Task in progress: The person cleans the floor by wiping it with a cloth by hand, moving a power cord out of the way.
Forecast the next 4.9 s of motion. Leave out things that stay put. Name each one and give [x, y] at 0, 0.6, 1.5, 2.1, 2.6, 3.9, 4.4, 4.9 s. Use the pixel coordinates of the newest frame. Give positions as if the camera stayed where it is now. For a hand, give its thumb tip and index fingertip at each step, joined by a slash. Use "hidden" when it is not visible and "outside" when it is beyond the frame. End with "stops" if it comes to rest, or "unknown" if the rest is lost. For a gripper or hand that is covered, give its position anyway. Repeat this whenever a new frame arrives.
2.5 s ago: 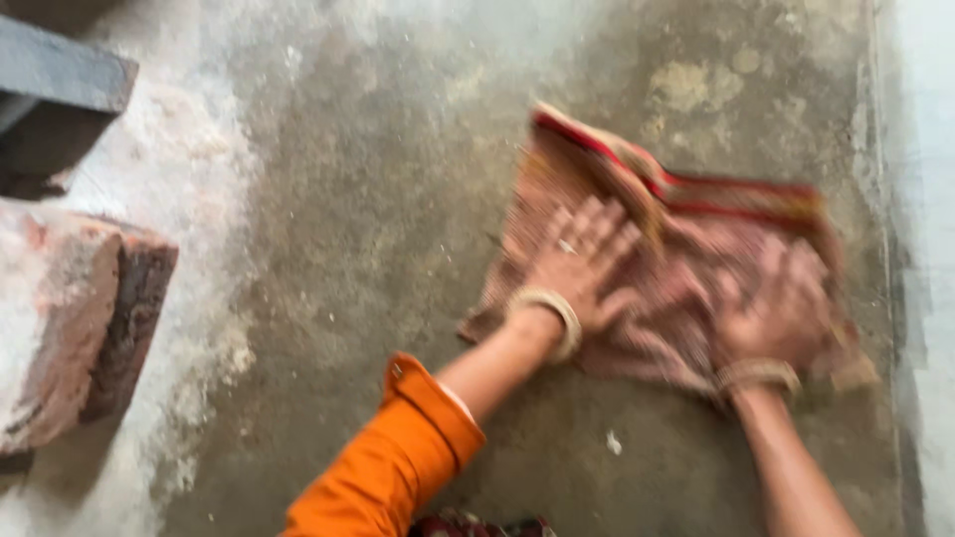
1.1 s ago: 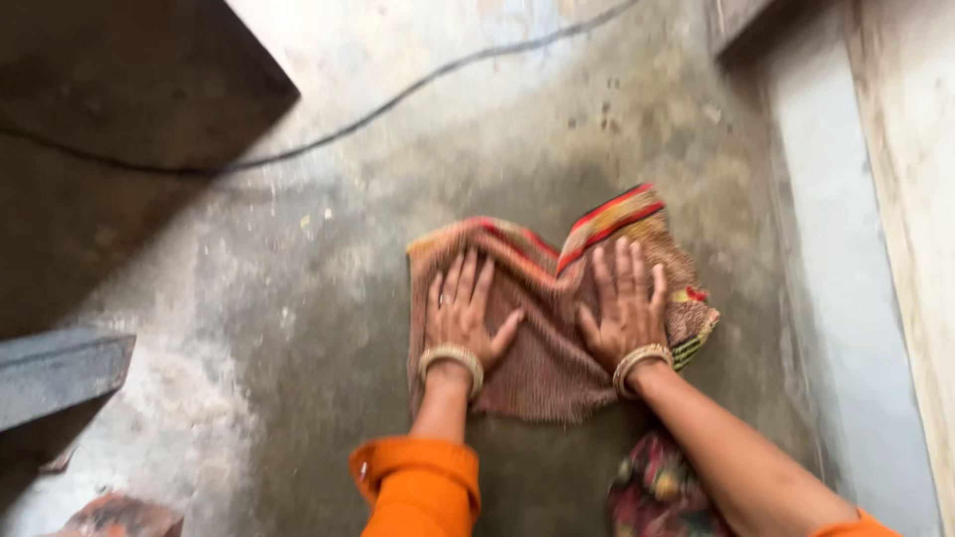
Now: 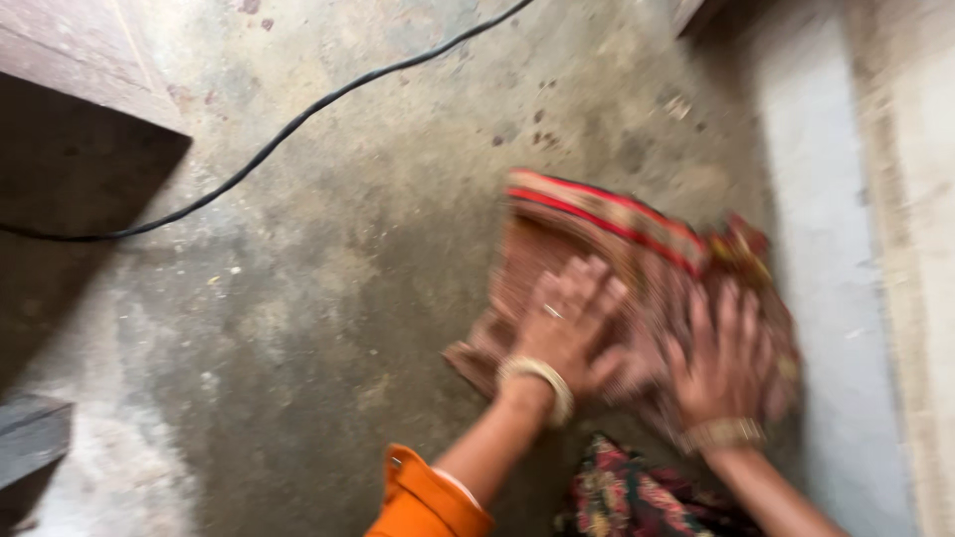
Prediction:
pinkish-brown cloth with red stripes: [642, 306] [465, 83] [351, 434] [646, 358] [614, 280] [356, 106] outside outside
left hand: [613, 347]/[608, 275] [434, 103]/[389, 43] [351, 446]/[282, 451] [640, 410]/[628, 341] [592, 314]/[596, 244] [309, 100]/[270, 33] outside outside
right hand: [664, 328]/[695, 279] [476, 78]/[508, 13] [387, 454]/[344, 417] [679, 381]/[698, 328] [629, 281]/[668, 240] [378, 98]/[395, 33] outside outside

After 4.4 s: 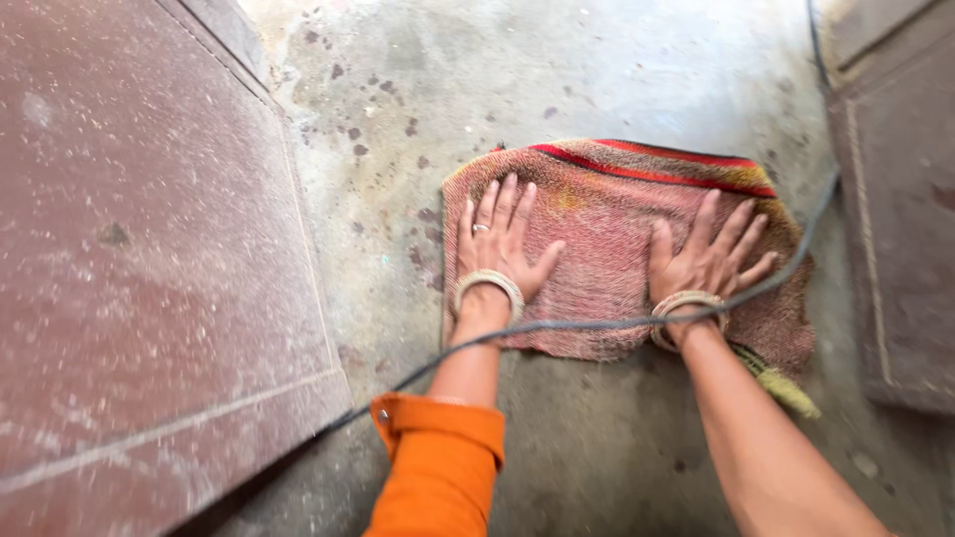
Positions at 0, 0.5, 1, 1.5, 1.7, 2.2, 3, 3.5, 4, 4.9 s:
pinkish-brown cloth with red stripes: [615, 251] [600, 252] [631, 259] [592, 157] [593, 103] [428, 60] [533, 51] [572, 192] [510, 298] [388, 266]
left hand: [559, 244]/[527, 180] [539, 272]/[492, 220] [591, 290]/[585, 269] [553, 132]/[533, 75] [556, 111]/[528, 55] [485, 90]/[444, 61] [510, 72]/[459, 36] [516, 178]/[503, 122] [444, 321]/[417, 272] [455, 336]/[446, 304]
right hand: [656, 226]/[715, 191] [609, 294]/[645, 243] [746, 313]/[745, 296] [617, 118]/[695, 83] [610, 34]/outside [331, 58]/outside outside [627, 194]/[697, 168] [576, 205]/[650, 174] [319, 298]/[261, 262]

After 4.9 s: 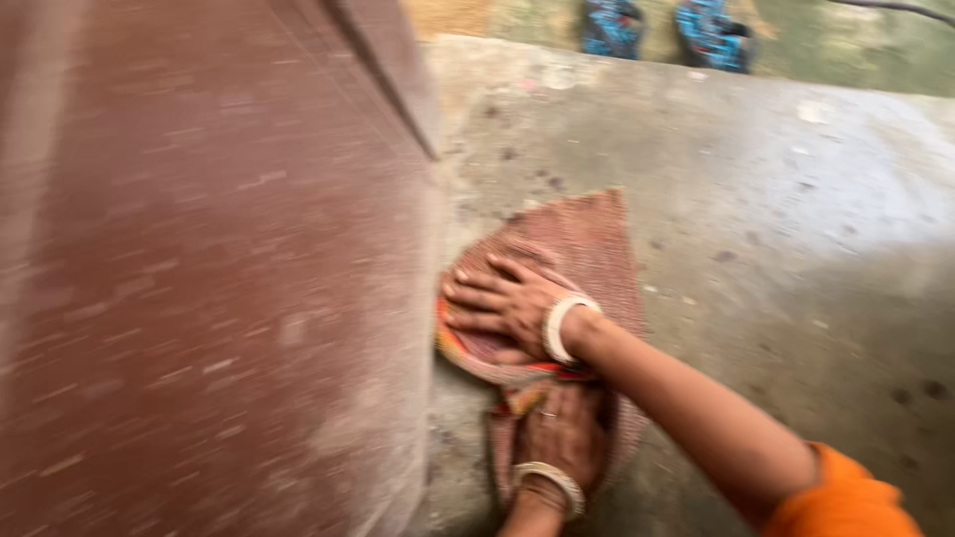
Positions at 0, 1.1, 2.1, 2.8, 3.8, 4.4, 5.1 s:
pinkish-brown cloth with red stripes: [552, 343] outside [521, 463] outside [617, 511] [530, 392] outside
left hand: [590, 421]/[587, 387] outside/[549, 489] outside/[542, 529] outside/[629, 526] [557, 517]/[532, 444] [532, 490]/[521, 443] outside
right hand: [487, 358]/[444, 309] [699, 533]/[774, 513] [414, 459]/[415, 386] outside/[849, 521] [667, 363]/[754, 364] [413, 350]/[424, 283] outside

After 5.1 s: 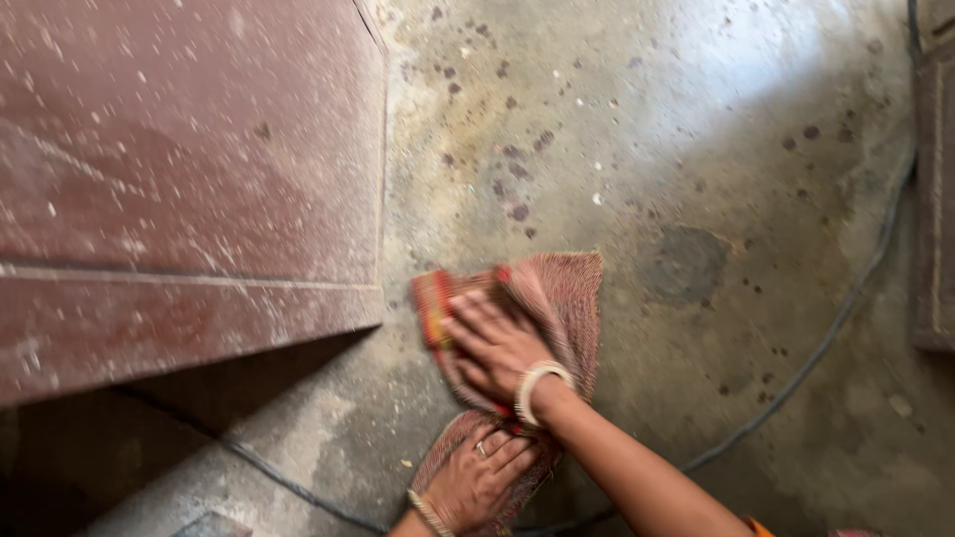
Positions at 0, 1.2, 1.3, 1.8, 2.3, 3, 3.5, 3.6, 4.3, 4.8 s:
pinkish-brown cloth with red stripes: [515, 373] [657, 138] [650, 123] [637, 132] [611, 342] [481, 371] [627, 333] [663, 361] [553, 291] [494, 422]
left hand: [515, 480]/[533, 445] [611, 119]/[604, 81] [605, 115]/[594, 78] [599, 139]/[590, 95] [575, 359]/[569, 315] [451, 380]/[416, 350] [598, 336]/[591, 284] [632, 378]/[633, 321] [515, 275]/[490, 229] [440, 468]/[397, 429]
right hand: [464, 366]/[450, 319] [678, 52]/[737, 29] [654, 38]/[705, 6] [617, 107]/[620, 63] [599, 327]/[608, 284] [440, 342]/[418, 300] [671, 283]/[704, 251] [713, 318]/[758, 294] [550, 212]/[591, 182] [430, 429]/[429, 377]

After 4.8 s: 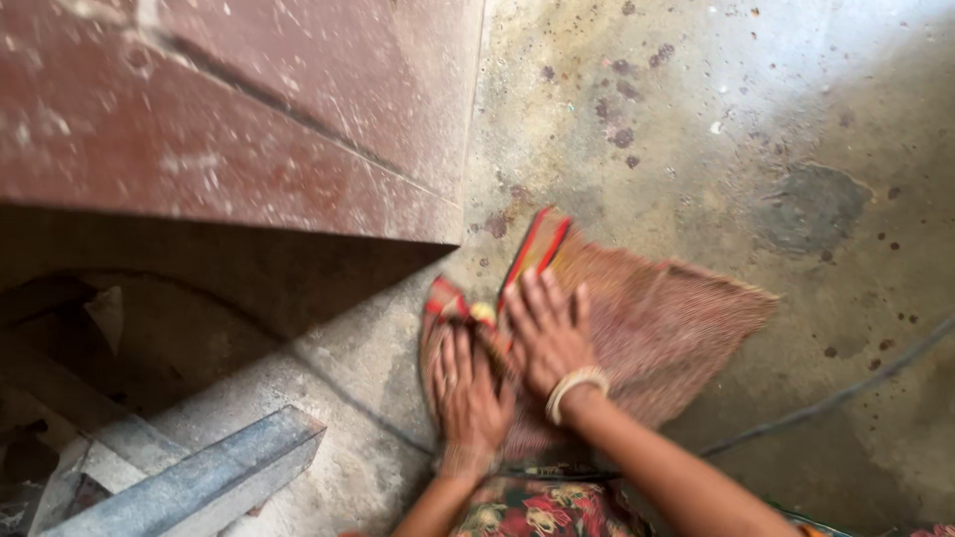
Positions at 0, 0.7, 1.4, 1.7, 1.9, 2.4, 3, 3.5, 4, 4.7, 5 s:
pinkish-brown cloth with red stripes: [575, 343] [691, 291] [743, 340] stops
black power cord: [731, 440] [731, 440] [731, 456] [654, 399] [679, 388] [734, 463] [713, 454] [569, 472] [562, 193] [477, 179] [475, 199]
left hand: [509, 375]/[473, 328] [674, 280]/[659, 217] [755, 507]/[746, 451] [709, 414]/[688, 400] [695, 429]/[665, 415] [759, 495]/[732, 482] [710, 489]/[685, 475] [547, 501]/[535, 485] [559, 225]/[559, 234] [440, 225]/[423, 231] [430, 217]/[391, 212]
right hand: [507, 334]/[514, 283] [746, 235]/[779, 190] outside [922, 448]/[924, 428] outside/[915, 323] outside outside [855, 299]/[823, 289] [626, 17]/outside [564, 76]/[595, 94] [539, 103]/[563, 88]

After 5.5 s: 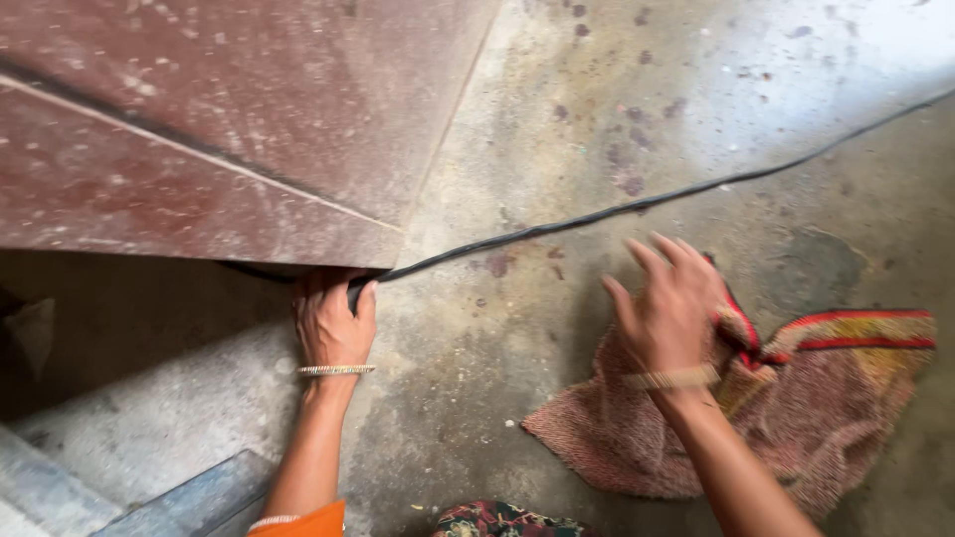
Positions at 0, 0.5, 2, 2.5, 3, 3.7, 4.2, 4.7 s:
pinkish-brown cloth with red stripes: [739, 403] [701, 376] outside outside outside outside outside outside
black power cord: [463, 251] [585, 292] outside outside outside outside outside outside
left hand: [375, 286]/[358, 275] [559, 302]/[539, 260] outside outside outside outside outside outside
right hand: [614, 286]/[640, 247] [717, 319]/[814, 303] outside outside outside outside outside outside

